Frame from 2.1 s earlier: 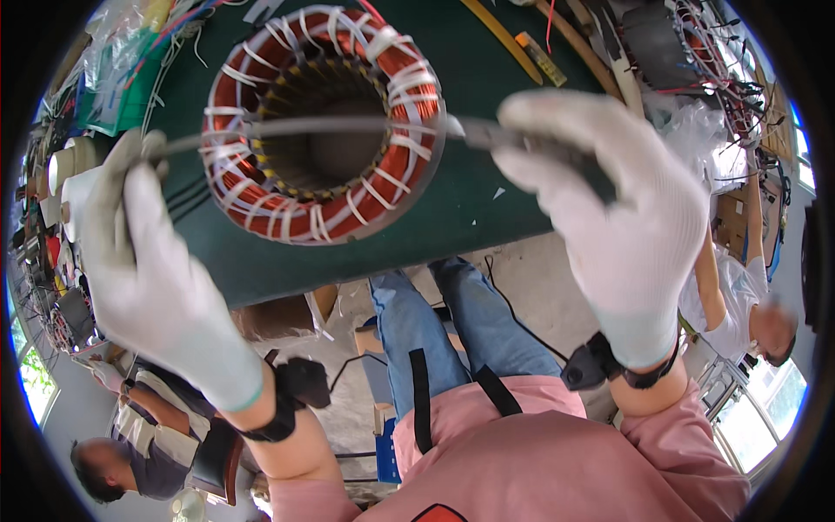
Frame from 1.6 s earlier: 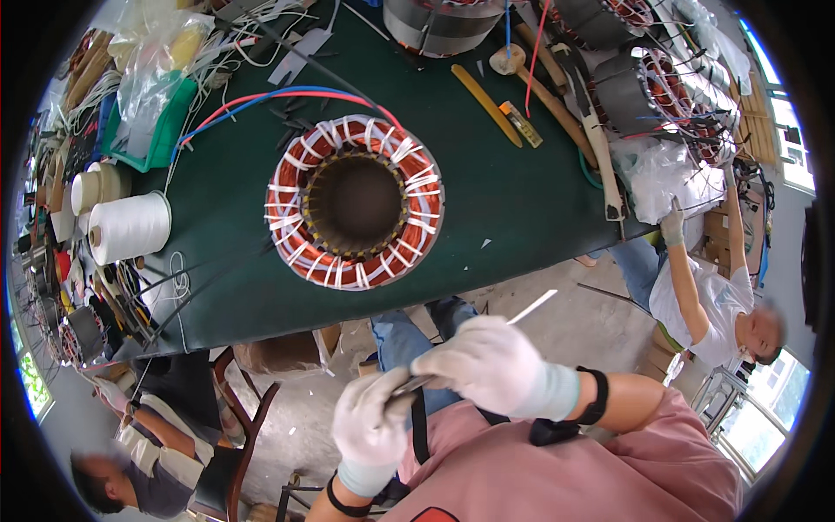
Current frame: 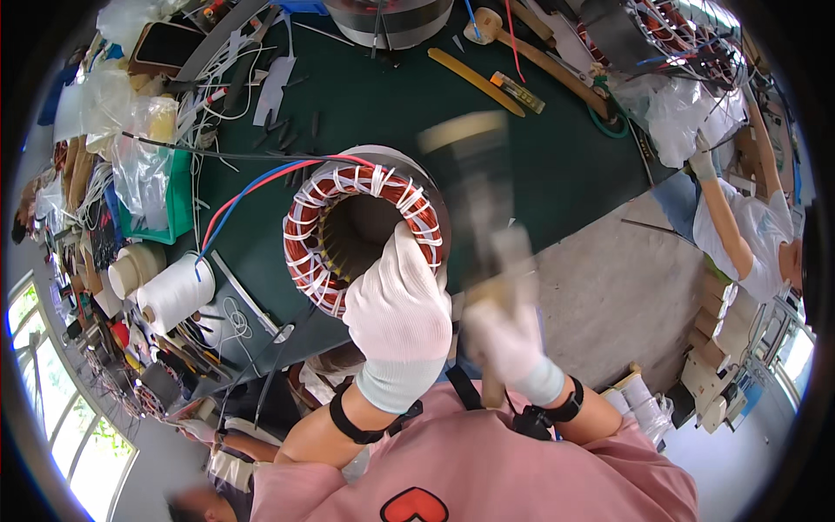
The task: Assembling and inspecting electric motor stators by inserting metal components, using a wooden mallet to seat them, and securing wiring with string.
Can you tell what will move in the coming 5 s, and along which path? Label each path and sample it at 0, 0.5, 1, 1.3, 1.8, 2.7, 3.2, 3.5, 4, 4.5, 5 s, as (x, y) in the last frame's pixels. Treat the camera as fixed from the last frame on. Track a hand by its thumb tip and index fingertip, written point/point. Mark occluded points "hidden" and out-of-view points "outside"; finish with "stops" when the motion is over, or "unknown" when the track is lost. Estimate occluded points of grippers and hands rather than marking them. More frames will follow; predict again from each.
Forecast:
copper-wound motor stator with lead wires: (365, 232) (362, 238) (333, 251) (331, 232) (336, 239) (332, 296) (336, 330) (339, 315) (351, 370) outside outside
long wooden mallet stick with black tape: (483, 248) (539, 250) (448, 101) (423, 131) (407, 208) (464, 74) stops
left hand: (424, 268)/(396, 224) (405, 296)/(397, 250) (334, 240)/(281, 210) (349, 245)/(288, 237) (351, 247)/(294, 239) (415, 305)/(425, 292) (421, 285)/(418, 283) (418, 275)/(416, 266) (418, 290)/(419, 279) (365, 397)/(353, 377) (409, 355)/(388, 343)
right hand: (485, 305)/(508, 238) (528, 277)/(554, 227) (498, 165)/(470, 104) (530, 163)/(504, 124) (470, 221)/(424, 144) (463, 343)/(439, 325) (543, 349)/(525, 320) (554, 354)/(531, 334) (556, 334)/(530, 323) (547, 318)/(517, 307) (409, 333)/(399, 302)

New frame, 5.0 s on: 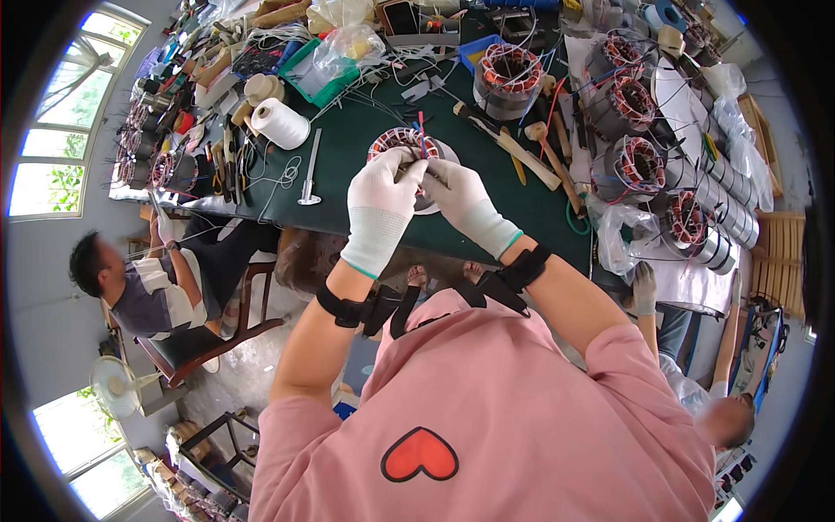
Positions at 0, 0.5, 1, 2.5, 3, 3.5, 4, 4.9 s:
left hand: (421, 166)/(416, 163) (410, 133)/(426, 120) (431, 192)/(429, 185) (417, 168)/(417, 162) (421, 166)/(420, 160) (424, 168)/(425, 164) (420, 162)/(415, 155) (424, 197)/(423, 187)
right hand: (417, 181)/(419, 177) (432, 166)/(425, 161) (446, 173)/(440, 160) (417, 151)/(412, 138) (417, 145)/(423, 138) (431, 139)/(426, 136) (412, 131)/(416, 131) (493, 212)/(495, 190)

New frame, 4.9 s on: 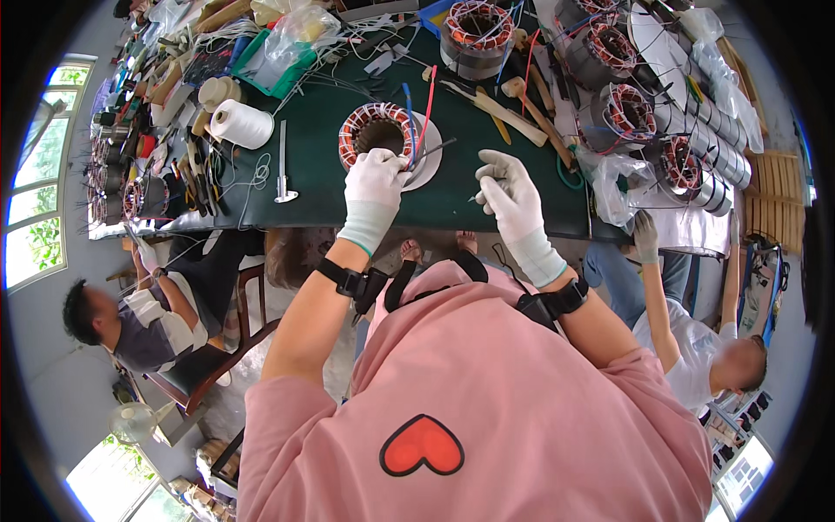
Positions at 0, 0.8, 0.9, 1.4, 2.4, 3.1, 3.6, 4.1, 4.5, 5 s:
copper-wound motor stator with lead wires: (381, 141) (381, 141) (381, 141) (381, 141) (389, 146) (393, 164) (390, 166) (386, 172) (383, 157) (367, 184)
long wooden mallet stick with black tape: (493, 110) (493, 110) (493, 110) (493, 110) (493, 110) (454, 81) (407, 87) (480, 96) (464, 125) (464, 125)
left hand: (406, 173)/(403, 162) (400, 159)/(401, 153) (397, 150)/(397, 144) (390, 127)/(383, 128) (346, 142)/(342, 127) (410, 190)/(410, 173) (396, 192)/(398, 173) (395, 201)/(389, 167) (395, 178)/(384, 163) (354, 163)/(349, 181)
right hand: (484, 179)/(482, 156) (467, 200)/(453, 191) (463, 201)/(449, 194) (398, 126)/(392, 104) (503, 162)/(502, 156) (470, 105)/(462, 75) (444, 82)/(414, 60) (504, 109)/(489, 81) (426, 197)/(413, 219) (405, 172)/(393, 191)

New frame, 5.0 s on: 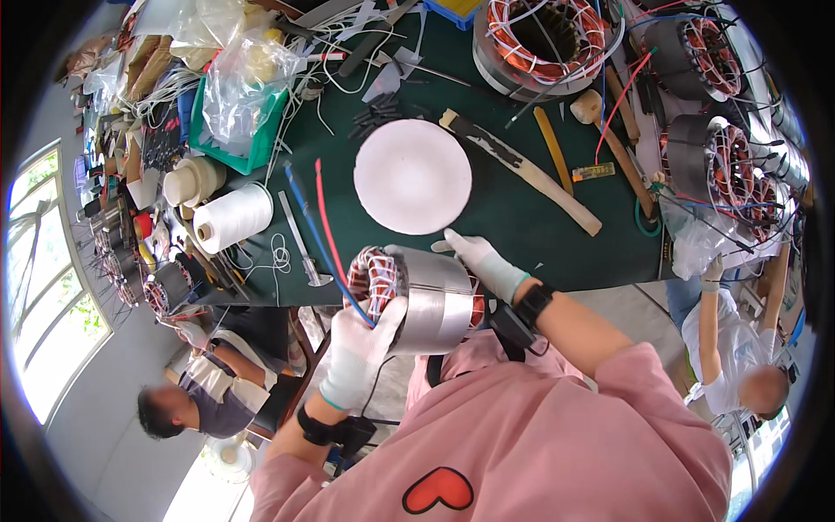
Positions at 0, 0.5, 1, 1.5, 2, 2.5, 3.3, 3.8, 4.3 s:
copper-wound motor stator with lead wires: (417, 300) (443, 292) (450, 280) (421, 286) (392, 292) (391, 289) (392, 276) (398, 270) (442, 259)
flat yellow stick tool: (553, 149) (553, 149) (553, 148) (530, 225) (508, 274) (502, 269) (493, 262) (491, 254) (516, 292)
left hand: (398, 300)/(398, 320) (394, 293)/(417, 285) (396, 285)/(401, 261) (386, 327)/(365, 298) (371, 355)/(363, 334) (359, 348)/(350, 328) (351, 333)/(341, 311) (357, 329)/(349, 305) (385, 325)/(373, 301)
right hand: (452, 235)/(441, 252) (487, 293)/(481, 298) (558, 173)/(562, 162) (549, 237)/(543, 222) (495, 282)/(503, 271) (496, 278)/(503, 267) (498, 271)/(497, 252) (500, 264)/(499, 247) (519, 296)/(498, 299)

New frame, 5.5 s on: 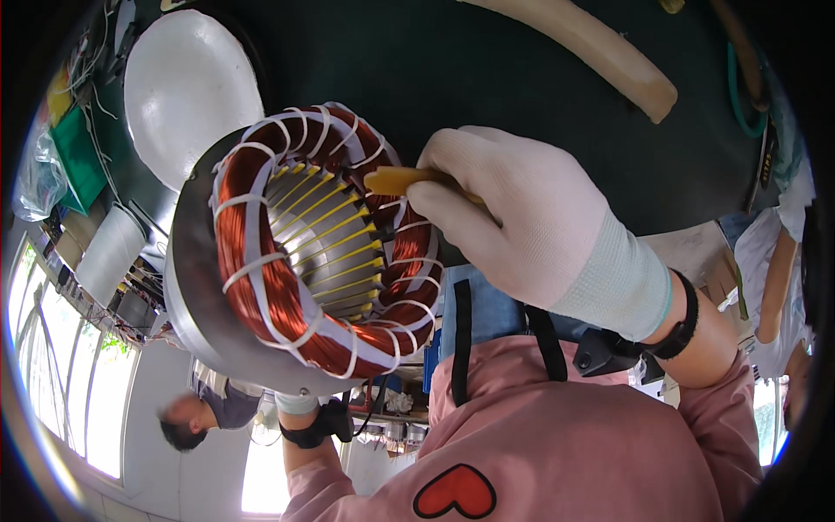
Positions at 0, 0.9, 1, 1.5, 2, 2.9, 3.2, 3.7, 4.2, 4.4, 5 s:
copper-wound motor stator with lead wires: (303, 251) (297, 247) (295, 246) (346, 310) hidden hidden hidden hidden hidden (295, 253) (344, 278)
flat yellow stick tool: (417, 183) (402, 157) (479, 228) (495, 360) (460, 198) (461, 217) (467, 212) (429, 177) (425, 177) (509, 225) (461, 383)
left hand: (248, 335)/(228, 302) (240, 330)/(229, 289) (248, 338)/(240, 292) (248, 385)/(242, 334) unknown
right hand: (425, 191)/(438, 180) (410, 192)/(420, 167) (421, 275)/(405, 222) (461, 395)/(441, 296) (441, 221)/(452, 192) (429, 255)/(459, 226) (425, 251)/(451, 223) (432, 212)/(419, 163) (431, 204)/(413, 163) (439, 284)/(460, 218) (433, 380)/(423, 323)

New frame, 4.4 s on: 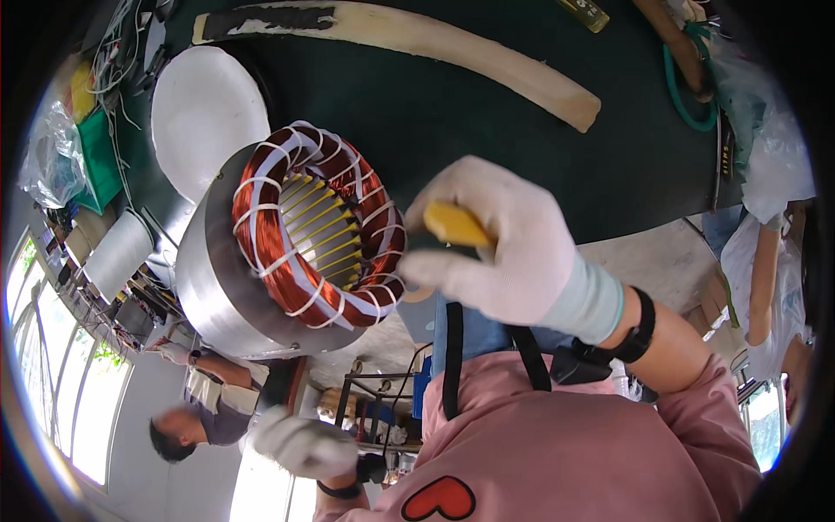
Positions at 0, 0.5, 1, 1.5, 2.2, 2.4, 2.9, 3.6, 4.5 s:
copper-wound motor stator with lead wires: (292, 243) (330, 272) (310, 248) (308, 247) (462, 161) (507, 121) (564, 103) (510, 97) (286, 236)
flat yellow stick tool: (459, 226) (425, 363) (445, 196) (464, 199) (224, 366) (273, 267) (288, 246) (289, 261) hidden
left hand: (296, 419)/(266, 399) (308, 349)/(262, 336) (285, 346)/(264, 319) (260, 331)/(244, 307) (234, 364)/(241, 336) (276, 288)/(277, 280) (305, 278)/(304, 265) (292, 280)/(293, 264) (294, 360)/(278, 302)
right hand: (403, 272)/(421, 222) (401, 360)/(391, 307) (449, 201)/(438, 182) (460, 223)/(457, 202) (554, 155)/(538, 157) (507, 128)/(506, 136) (508, 85)/(516, 95) (492, 83)/(498, 92) (676, 105)/(630, 55)

